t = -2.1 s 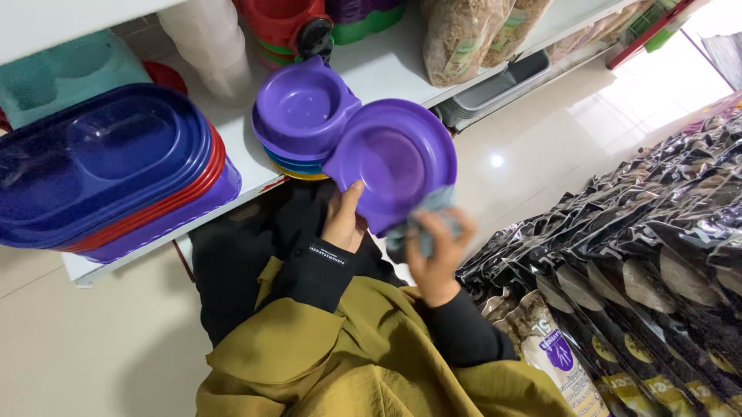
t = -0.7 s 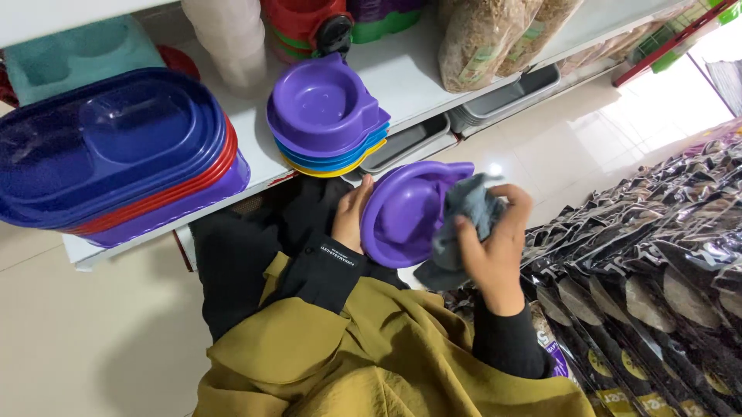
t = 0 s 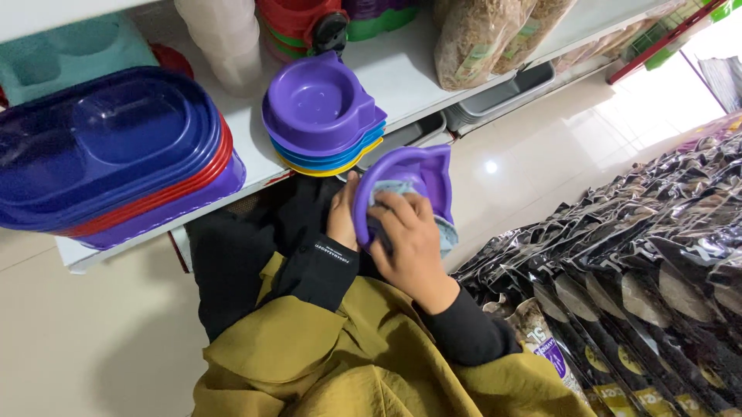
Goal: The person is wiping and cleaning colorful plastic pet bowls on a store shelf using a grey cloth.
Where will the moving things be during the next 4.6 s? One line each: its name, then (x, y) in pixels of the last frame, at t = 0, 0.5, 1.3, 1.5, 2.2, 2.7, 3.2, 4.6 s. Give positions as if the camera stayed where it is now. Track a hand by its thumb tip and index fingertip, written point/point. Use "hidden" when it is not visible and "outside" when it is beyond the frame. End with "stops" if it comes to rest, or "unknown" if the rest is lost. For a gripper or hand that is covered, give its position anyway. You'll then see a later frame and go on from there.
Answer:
purple cat-ear pet bowl: (406, 191) (394, 208) (391, 208) (397, 202) (389, 214) (392, 207) (399, 216) (398, 218)
grey cleaning cloth: (408, 212) (409, 189) (413, 228) (393, 221) (409, 246) (401, 267) (390, 281) (438, 194)
left hand: (355, 172)/(365, 191) (361, 168)/(376, 188) (357, 171)/(374, 194) (352, 177)/(364, 197) (354, 176)/(373, 206) (349, 175)/(369, 195) (362, 178)/(369, 199) (357, 183)/(369, 209)
right hand: (376, 237)/(369, 214) (403, 198)/(405, 172) (403, 193)/(407, 175) (372, 237)/(372, 213) (409, 212)/(409, 183) (388, 240)/(395, 221) (387, 284)/(402, 276) (463, 173)/(466, 146)

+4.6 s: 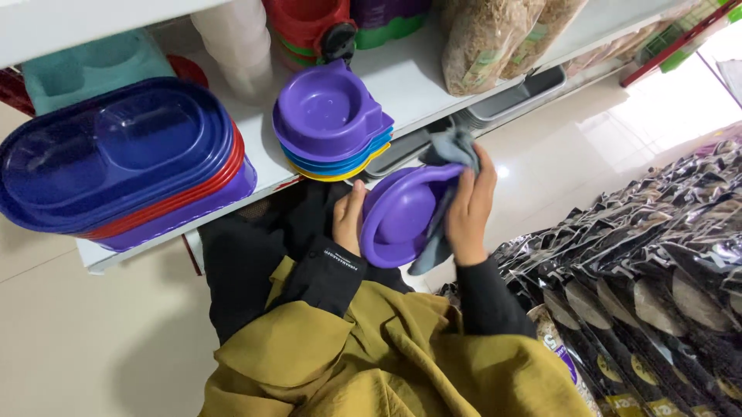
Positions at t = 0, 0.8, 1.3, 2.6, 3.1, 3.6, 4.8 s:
purple cat-ear pet bowl: (406, 215) (408, 198) (469, 182) hidden hidden outside hidden
grey cleaning cloth: (446, 191) (405, 279) (435, 269) hidden hidden outside (370, 179)
left hand: (366, 181)/(378, 206) (383, 195)/(390, 203) (393, 195)/(409, 203) (410, 203)/(418, 211) (407, 206)/(415, 213) (376, 182)/(387, 182) (311, 178)/(300, 159)
right hand: (471, 171)/(474, 143) (397, 281)/(410, 234) (445, 263)/(468, 232) unknown

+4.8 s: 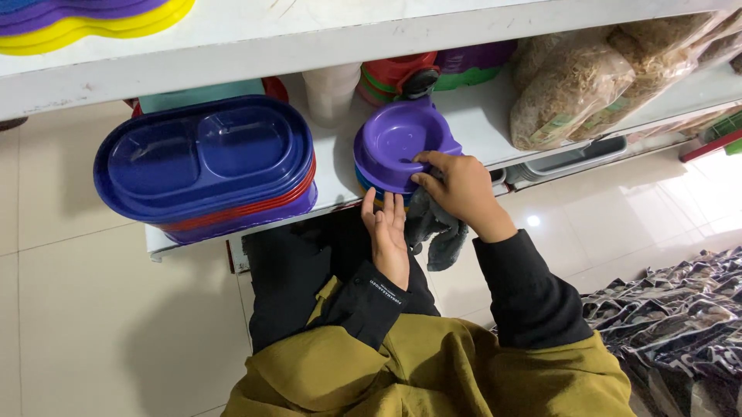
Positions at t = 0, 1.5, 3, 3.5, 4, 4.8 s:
purple cat-ear pet bowl: (405, 145) (476, 254) (467, 256) (471, 262) (475, 257) (466, 272)
grey cleaning cloth: (436, 226) (535, 347) (468, 299) (540, 348) (479, 289) (534, 362)
left hand: (376, 213)/(367, 190) (404, 210)/(430, 200) (422, 228)/(431, 237) (427, 227)/(441, 232) (430, 229)/(441, 244) (433, 232)/(441, 249)
right hand: (418, 176)/(417, 159) (518, 313)/(508, 288) (453, 307)/(449, 276) (559, 353)/(590, 327) (461, 287)/(475, 257) (545, 360)/(549, 336)

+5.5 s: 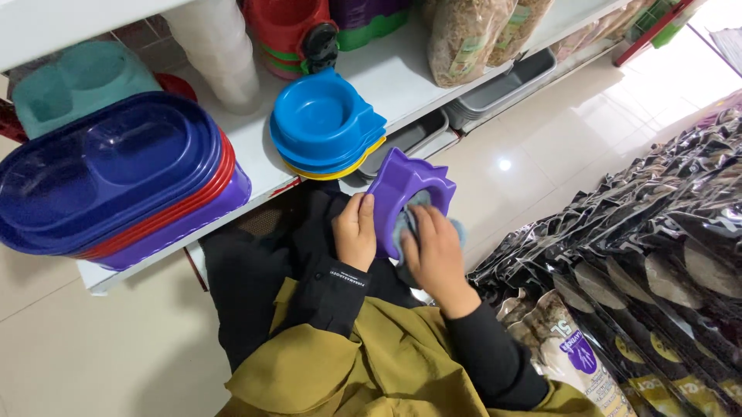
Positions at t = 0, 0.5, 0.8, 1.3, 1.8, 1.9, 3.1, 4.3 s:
purple cat-ear pet bowl: (409, 203) (420, 215) (420, 213) (414, 226) (415, 229) (414, 229) (405, 226) (392, 206)
grey cleaning cloth: (417, 229) (405, 267) (493, 277) (456, 249) (437, 244) (439, 246) (462, 257) (462, 275)
left hand: (366, 195)/(375, 200) (360, 205)/(369, 223) (364, 204)/(370, 221) (368, 204)/(371, 234) (377, 205)/(370, 240) (376, 205)/(369, 241) (348, 205)/(361, 229) (323, 187)/(343, 185)
right hand: (406, 233)/(410, 207) (401, 287)/(392, 253) (494, 281)/(477, 245) (454, 266)/(432, 202) (443, 271)/(416, 204) (443, 272)/(418, 207) (462, 263)/(455, 200) (454, 260)/(448, 171)

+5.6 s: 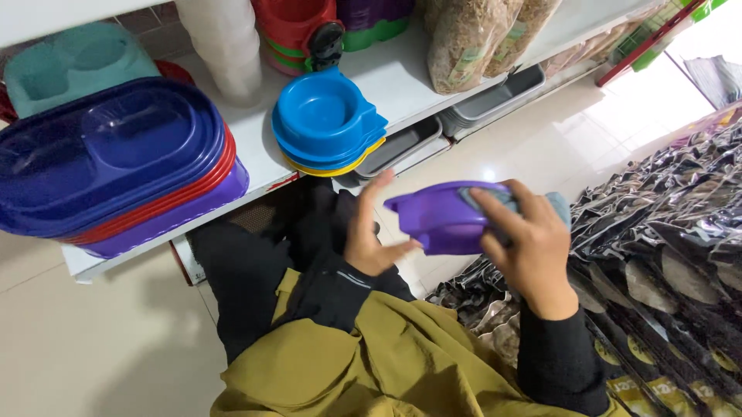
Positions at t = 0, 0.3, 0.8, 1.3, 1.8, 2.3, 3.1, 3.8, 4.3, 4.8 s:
purple cat-ear pet bowl: (448, 218) (416, 223) (408, 197) (422, 211) (414, 198) (407, 207) (417, 227) (405, 202) (398, 215) (406, 227)
grey cleaning cloth: (510, 206) (463, 210) (424, 264) (473, 211) (422, 228) (434, 250) (460, 291) (489, 240) (431, 215) (422, 213)
left hand: (418, 245)/(389, 179) (407, 232)/(391, 197) (383, 209)/(360, 183) (406, 225)/(381, 182) (384, 224)/(382, 194) (386, 227)/(371, 190) (368, 220)/(359, 170) (368, 207)/(361, 171) (387, 212)/(379, 171) (379, 212)/(382, 177)
right hand: (489, 230)/(476, 194) (446, 232)/(423, 203) (429, 230)/(464, 194) (457, 223)/(463, 188) (388, 248)/(371, 227) (441, 231)/(454, 187) (436, 275)/(444, 260) (488, 233)/(525, 207) (410, 220)/(427, 186) (382, 264)/(375, 261)

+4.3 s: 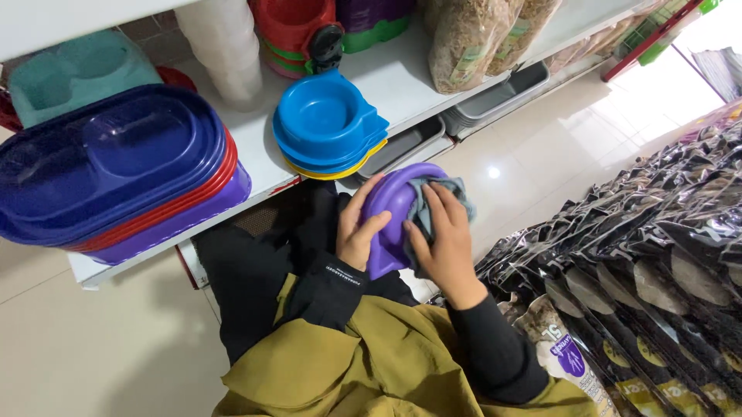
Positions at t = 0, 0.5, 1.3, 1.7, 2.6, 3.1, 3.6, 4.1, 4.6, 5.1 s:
purple cat-ear pet bowl: (400, 214) (408, 227) (394, 214) (396, 212) (393, 213) (401, 221) (396, 213) (394, 213) (403, 218) (409, 201)
grey cleaning cloth: (434, 214) (424, 212) (404, 256) (398, 259) (440, 231) (423, 259) (431, 262) (387, 267) (396, 284) (394, 204)
left hand: (389, 211)/(381, 170) (381, 211)/(384, 177) (383, 220)/(372, 176) (368, 212)/(362, 172) (376, 213)/(368, 173) (386, 226)/(381, 182) (368, 215)/(361, 172) (368, 215)/(362, 171) (367, 216)/(371, 175) (342, 200)/(366, 173)
right hand: (412, 219)/(429, 185) (384, 264)/(377, 261) (389, 258)/(409, 235) (376, 282)/(368, 261) (422, 264)/(416, 249) (428, 287)/(426, 264) (440, 279)/(433, 242) (380, 297)/(360, 249) (401, 298)/(373, 280) (358, 239)/(353, 203)

